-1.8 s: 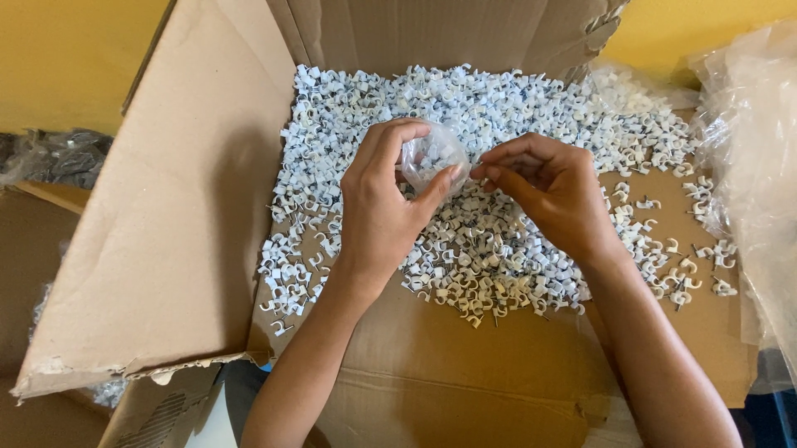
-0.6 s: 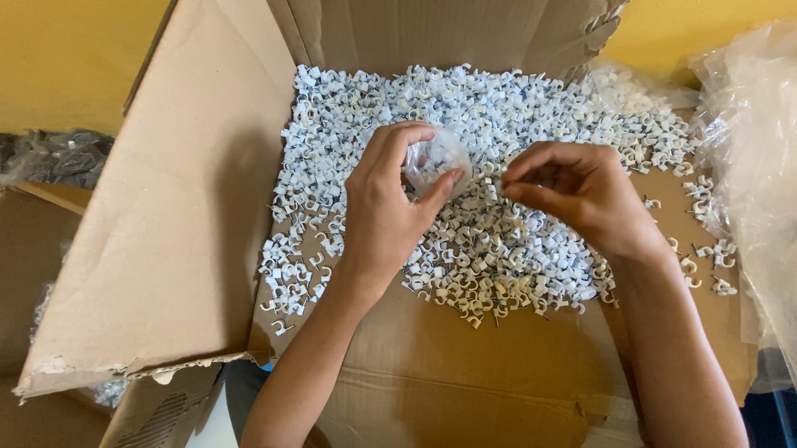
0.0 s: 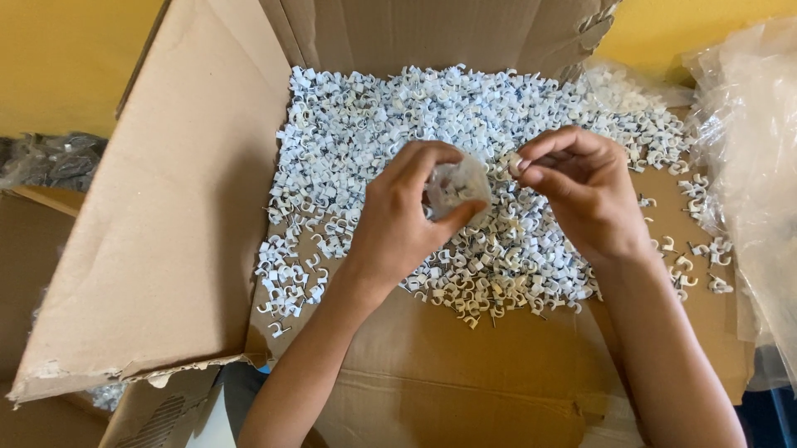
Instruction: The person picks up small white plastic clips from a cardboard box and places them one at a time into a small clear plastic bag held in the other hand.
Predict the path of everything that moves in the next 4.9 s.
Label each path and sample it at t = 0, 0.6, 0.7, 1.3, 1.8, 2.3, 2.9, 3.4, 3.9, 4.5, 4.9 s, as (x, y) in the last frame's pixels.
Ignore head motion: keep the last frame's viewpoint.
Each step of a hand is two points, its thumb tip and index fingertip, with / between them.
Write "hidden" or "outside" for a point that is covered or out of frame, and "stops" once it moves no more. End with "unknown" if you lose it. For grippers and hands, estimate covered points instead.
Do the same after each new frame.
small clear plastic bag: (457, 189) (437, 172) stops
left hand: (483, 209)/(456, 159) (459, 188)/(433, 149) (459, 185)/(431, 148) (461, 181)/(436, 143) (461, 181)/(436, 142) (459, 182)/(437, 149) stops
right hand: (525, 181)/(528, 166) (490, 190)/(488, 147) (491, 188)/(486, 158) (519, 166)/(521, 148) (528, 162)/(523, 143) (525, 184)/(513, 171) (527, 172)/(524, 159) (535, 160)/(531, 147) (545, 181)/(542, 160) (539, 156)/(536, 143) (538, 158)/(540, 147)

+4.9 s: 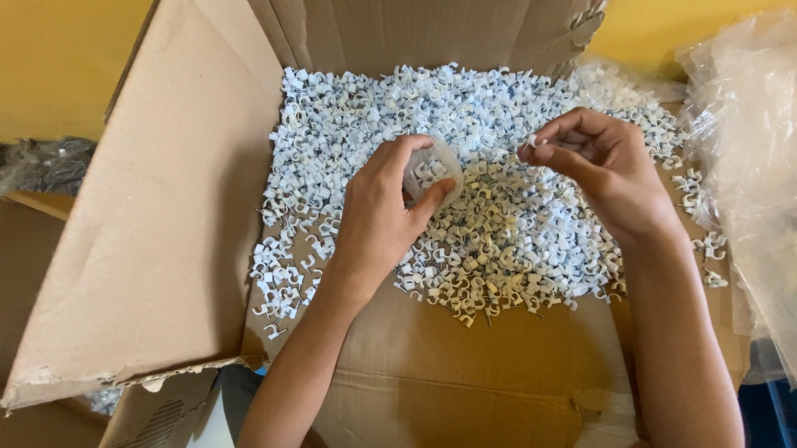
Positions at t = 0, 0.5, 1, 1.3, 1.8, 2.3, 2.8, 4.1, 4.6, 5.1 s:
white plastic cable clip: (532, 142) (567, 136) (544, 135) hidden hidden hidden hidden hidden hidden hidden
right hand: (533, 154)/(535, 143) (579, 143)/(587, 144) (534, 145)/(550, 131) (531, 181)/(531, 172) (526, 183)/(525, 173) (528, 186)/(528, 182) (522, 190)/(520, 185) (529, 180)/(524, 166) (521, 173)/(518, 167) (571, 162)/(562, 163)

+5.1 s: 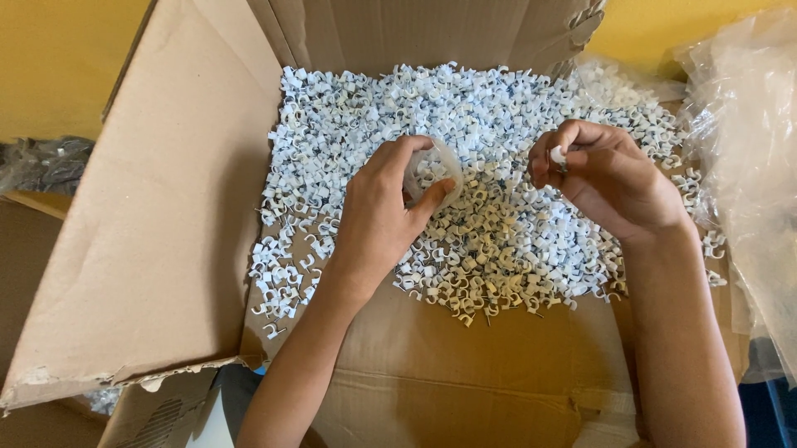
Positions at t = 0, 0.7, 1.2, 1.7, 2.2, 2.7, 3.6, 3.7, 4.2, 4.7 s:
small clear plastic bag: (433, 172) (434, 172) (434, 172) (433, 173) (434, 172) (435, 171) (448, 182) (446, 181) (427, 158) (424, 159)
white plastic cable clip: hidden hidden (553, 153) (558, 141) (568, 139) hidden hidden hidden hidden hidden
left hand: (457, 183)/(432, 149) (451, 180)/(433, 150) (449, 181)/(431, 150) (450, 181)/(434, 151) (450, 181)/(434, 150) (451, 181)/(433, 150) (470, 201)/(450, 159) (470, 198)/(450, 160) (448, 170)/(420, 133) (445, 171)/(417, 129)
right hand: (570, 160)/(562, 161) (574, 138)/(573, 128) (560, 159)/(552, 146) (558, 144)/(550, 132) (564, 142)/(561, 135) (544, 150)/(543, 144) (567, 150)/(559, 146) (567, 148)/(562, 144) (492, 160)/(491, 131) (477, 150)/(472, 136)

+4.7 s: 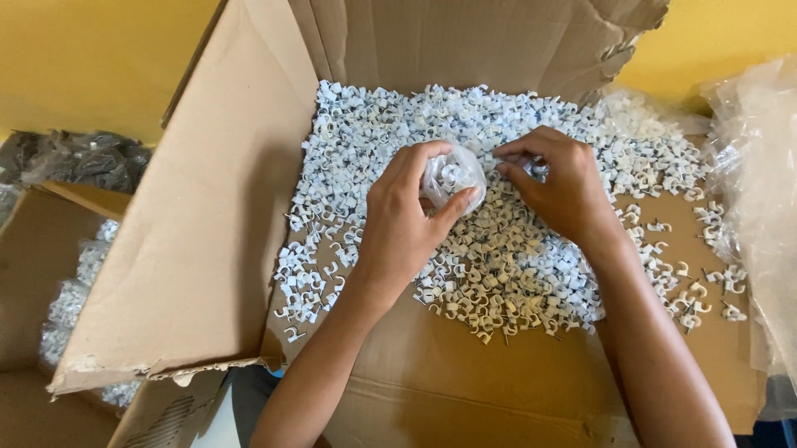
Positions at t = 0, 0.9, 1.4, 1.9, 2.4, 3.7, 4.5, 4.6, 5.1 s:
small clear plastic bag: (453, 177) (456, 180) (469, 202) (457, 187) stops
left hand: (473, 189)/(448, 146) (480, 194)/(451, 151) (494, 218)/(473, 172) (478, 199)/(452, 156) stops
right hand: (502, 169)/(499, 155) (538, 180)/(541, 170) (484, 211)/(482, 195) (502, 185)/(501, 151) (527, 167)/(527, 148) (495, 216)/(489, 188) (492, 214)/(493, 196) (492, 212)/(491, 197) (509, 190)/(504, 180)

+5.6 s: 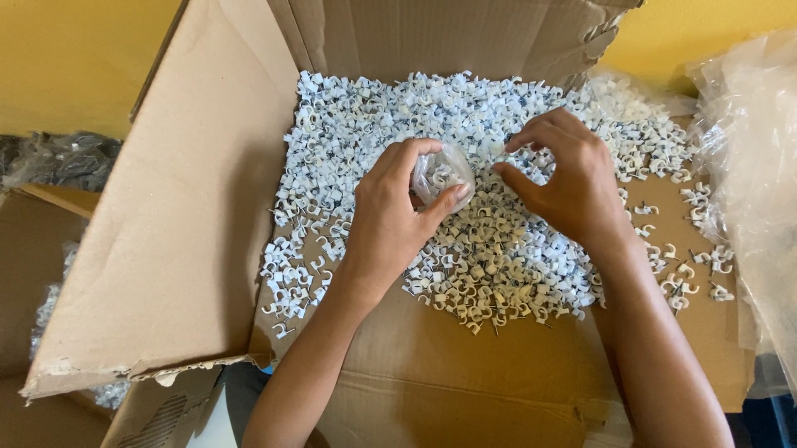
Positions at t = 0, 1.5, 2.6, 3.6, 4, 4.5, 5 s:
left hand: (463, 184)/(437, 148) (463, 185)/(435, 150) (459, 181)/(433, 145) (472, 192)/(439, 152) (456, 174)/(424, 135) stops
right hand: (503, 163)/(509, 150) (499, 180)/(493, 166) (471, 204)/(472, 188) (546, 144)/(532, 147) (466, 200)/(470, 173) (472, 192)/(466, 173) (471, 192)/(471, 174)

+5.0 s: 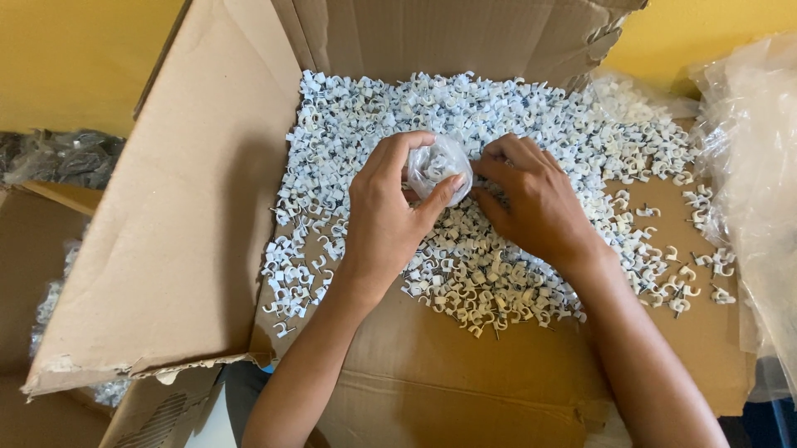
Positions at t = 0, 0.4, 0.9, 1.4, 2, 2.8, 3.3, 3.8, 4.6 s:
small clear plastic bag: (440, 169) (440, 169) (442, 168) (444, 173) (459, 190) (448, 182) stops
white plastic cable clip: hidden hidden hidden (491, 153) (520, 148) hidden hidden hidden hidden
white plastic cable clip: hidden hidden hidden hidden hidden hidden hidden (511, 154) (524, 141)
left hand: (459, 175)/(430, 137) (462, 175)/(431, 138) (461, 176)/(433, 139) (464, 177)/(435, 142) (484, 203)/(456, 160) (471, 193)/(445, 155) (460, 187)/(444, 159) (471, 192)/(444, 161) (469, 195)/(444, 160)
right hand: (475, 193)/(475, 175) (473, 189)/(475, 176) (475, 192)/(479, 177) (488, 173)/(492, 140) (537, 143)/(524, 147) (482, 185)/(484, 150) (502, 169)/(499, 159) (518, 151)/(517, 137) (545, 144)/(538, 128)

